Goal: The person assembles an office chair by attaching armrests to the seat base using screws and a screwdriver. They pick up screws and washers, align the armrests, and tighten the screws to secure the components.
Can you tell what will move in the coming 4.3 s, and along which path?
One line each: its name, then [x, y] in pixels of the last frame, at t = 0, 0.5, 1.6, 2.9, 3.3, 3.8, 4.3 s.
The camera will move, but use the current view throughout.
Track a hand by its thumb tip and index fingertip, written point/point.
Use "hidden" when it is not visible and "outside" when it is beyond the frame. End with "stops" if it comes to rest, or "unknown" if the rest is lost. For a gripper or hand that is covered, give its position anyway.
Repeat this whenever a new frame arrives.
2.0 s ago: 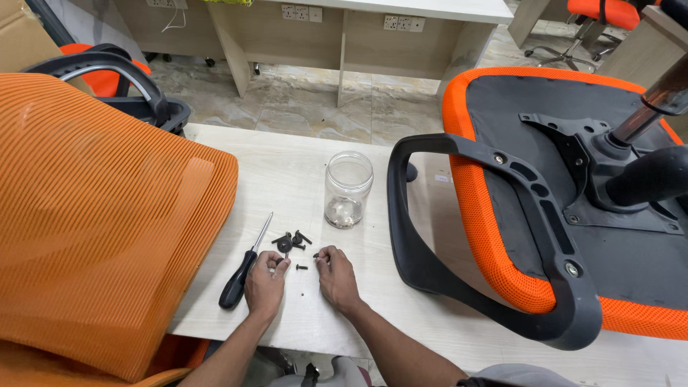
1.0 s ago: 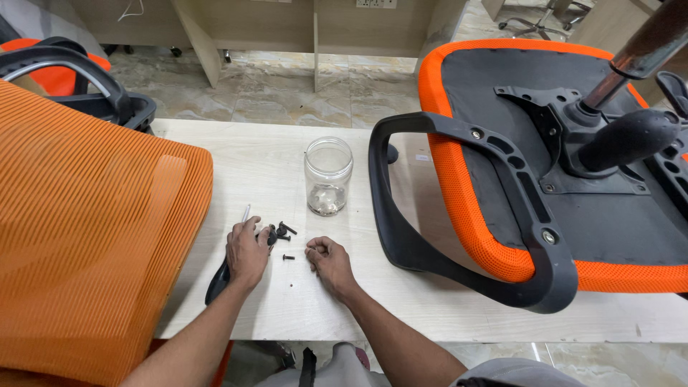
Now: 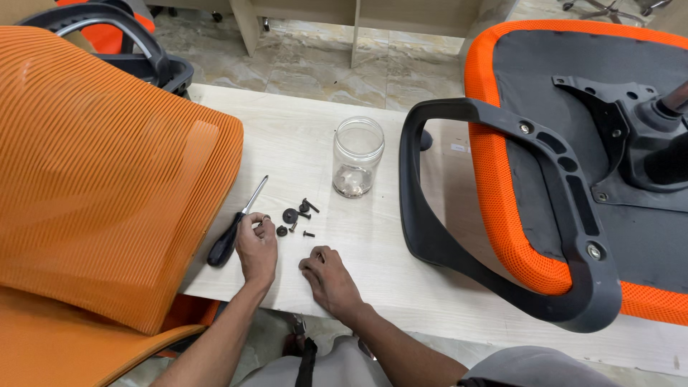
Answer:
long black bolt: hidden [280, 236] hidden [453, 353] outside hidden hidden
left hand: [269, 220]/[265, 220] [275, 241]/[273, 236] [312, 261]/[309, 255] [450, 364]/[451, 350] outside/[684, 336] [676, 208]/[670, 194] [661, 182]/[669, 173]
right hand: [302, 273]/[301, 265] [318, 233]/[322, 217] [313, 241]/[317, 240] [463, 350]/[461, 331] outside outside outside

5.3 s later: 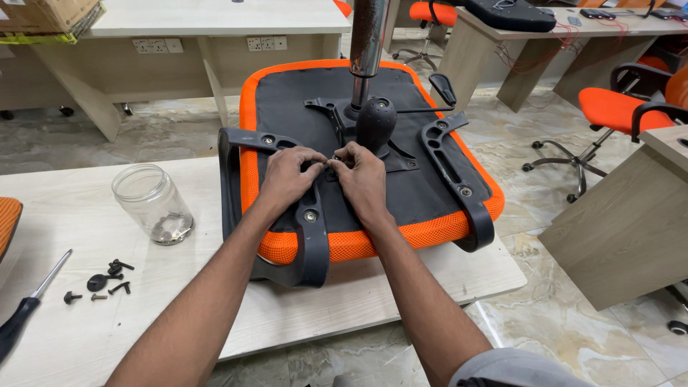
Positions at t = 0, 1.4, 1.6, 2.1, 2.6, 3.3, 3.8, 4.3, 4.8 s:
long black bolt: [331, 161] [182, 234] [185, 249] [183, 286] [151, 293] [95, 316] stops
black screw: [116, 288] [116, 288] [116, 288] [116, 288] [116, 288] [131, 292] [176, 280] [144, 298] [181, 304]
small silver washer: hidden hidden hidden hidden hidden hidden [107, 316] [130, 303] [163, 313]
left hand: [320, 166]/[323, 160] [188, 230]/[192, 228] [182, 249]/[197, 243] [175, 292]/[189, 291] [131, 320]/[137, 313] [107, 322]/[114, 322] [102, 319]/[112, 318] [125, 307]/[130, 305] [158, 320]/[159, 316]
right hand: [331, 160]/[336, 157] [187, 234]/[198, 228] [188, 250]/[195, 247] [187, 289]/[186, 287] [156, 285]/[161, 291] [127, 298]/[139, 286] [149, 282]/[155, 281] [140, 298]/[140, 291] [163, 316]/[171, 310]

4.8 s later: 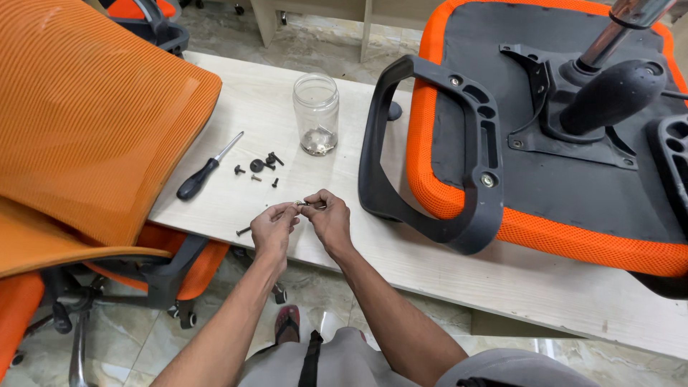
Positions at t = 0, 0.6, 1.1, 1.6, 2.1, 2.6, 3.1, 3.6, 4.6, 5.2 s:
black screw: [313, 204] [290, 222] [273, 235] [282, 224] [293, 210] [377, 183] [553, 181] [527, 144] hidden [523, 142]
small silver washer: [299, 205] [280, 220] [266, 232] [261, 228] [304, 210] [368, 184] hidden hidden hidden hidden
left hand: [295, 208]/[295, 206] [274, 233]/[277, 228] [264, 234]/[268, 230] [254, 225]/[259, 221] [279, 211]/[286, 206] [362, 186]/[368, 183] [516, 177]/[518, 174] [526, 130]/[531, 122] [526, 125]/[528, 120] [526, 119]/[525, 118]
right hand: [300, 208]/[306, 205] [282, 231]/[287, 223] [275, 230]/[272, 231] [271, 222]/[268, 220] [289, 204]/[290, 204] [367, 195]/[381, 179] [571, 186]/[562, 186] [540, 142]/[543, 142] [536, 140]/[539, 134] [536, 147]/[537, 139]

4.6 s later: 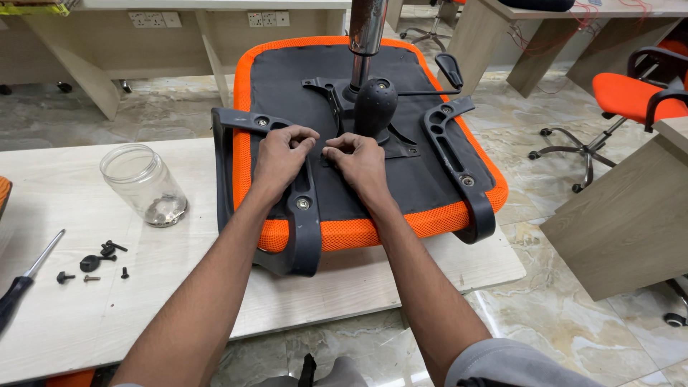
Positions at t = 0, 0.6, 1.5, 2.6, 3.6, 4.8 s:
right hand: [326, 151]/[328, 145] [327, 156]/[328, 149] [322, 152]/[332, 154] [327, 151]/[335, 148] [322, 152]/[338, 156] [325, 158]/[341, 160]

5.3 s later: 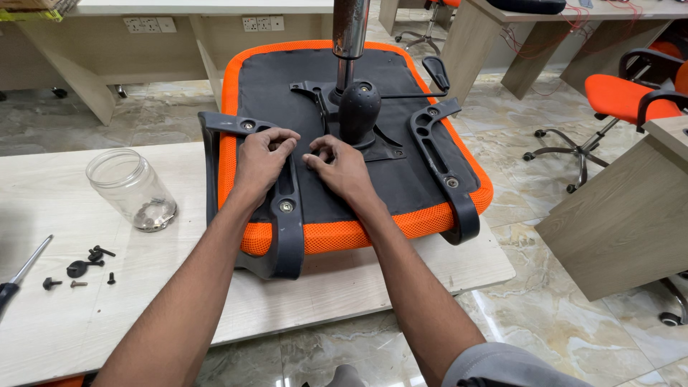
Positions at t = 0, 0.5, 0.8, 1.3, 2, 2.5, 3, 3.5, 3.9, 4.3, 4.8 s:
right hand: [303, 160]/[312, 151] [308, 163]/[325, 164] [307, 163]/[326, 164] [304, 158]/[310, 154] [307, 162]/[325, 162] [304, 161]/[311, 156] [303, 162]/[321, 161] [305, 163]/[325, 161] [304, 166]/[322, 161] [303, 161]/[309, 155] [305, 165]/[326, 164]

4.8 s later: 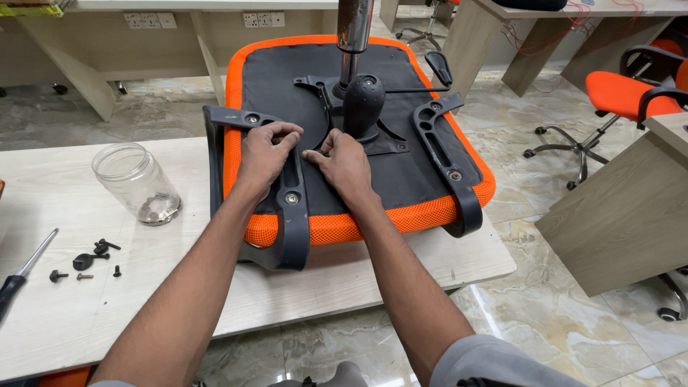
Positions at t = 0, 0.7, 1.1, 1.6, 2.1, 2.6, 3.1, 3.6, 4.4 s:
right hand: [310, 158]/[331, 158] [309, 154]/[320, 148] [310, 152]/[317, 150] [308, 155]/[320, 149] [309, 152]/[329, 152] [307, 152]/[316, 149] [310, 151]/[331, 151] [312, 153]/[332, 157] [307, 152]/[326, 149]

